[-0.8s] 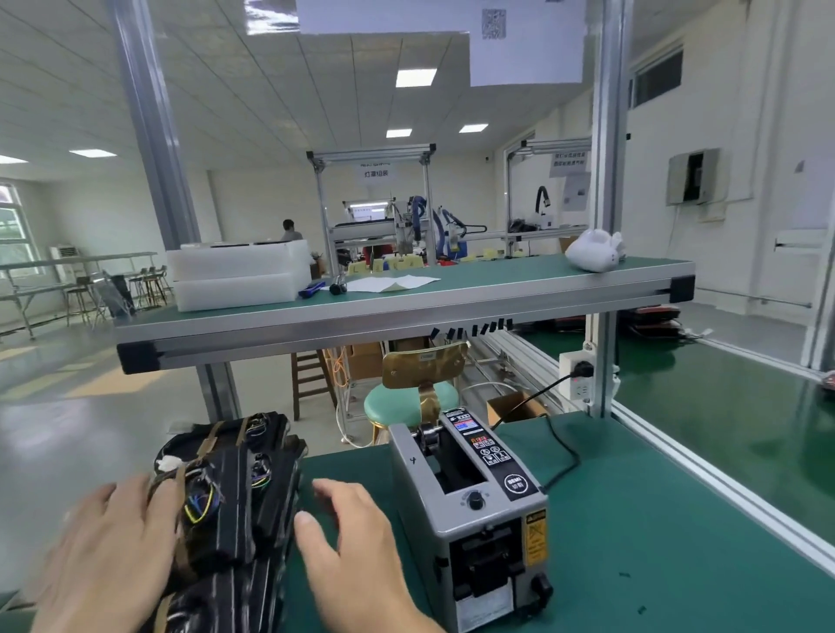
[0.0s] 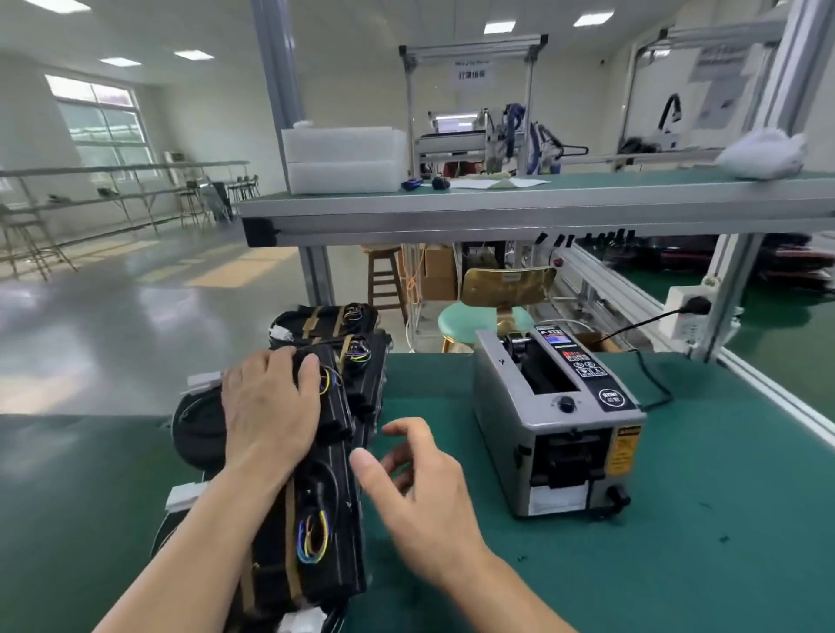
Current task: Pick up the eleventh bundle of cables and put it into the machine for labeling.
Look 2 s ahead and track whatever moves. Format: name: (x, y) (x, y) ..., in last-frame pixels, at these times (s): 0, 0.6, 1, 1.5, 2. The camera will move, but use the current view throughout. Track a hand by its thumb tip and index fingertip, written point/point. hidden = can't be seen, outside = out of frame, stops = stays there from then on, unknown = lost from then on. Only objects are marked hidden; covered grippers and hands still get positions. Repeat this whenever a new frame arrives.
black taped unit with cable bundle: (267, 535) (240, 531) (235, 551) stops
left hand: (307, 358)/(293, 356) (329, 364)/(307, 346) (309, 382)/(287, 356) (219, 460)/(217, 426) (249, 514)/(250, 475)
right hand: (351, 459)/(374, 435) (283, 505)/(334, 443) (287, 497)/(331, 458) (296, 502)/(319, 463) (318, 483)/(328, 445)

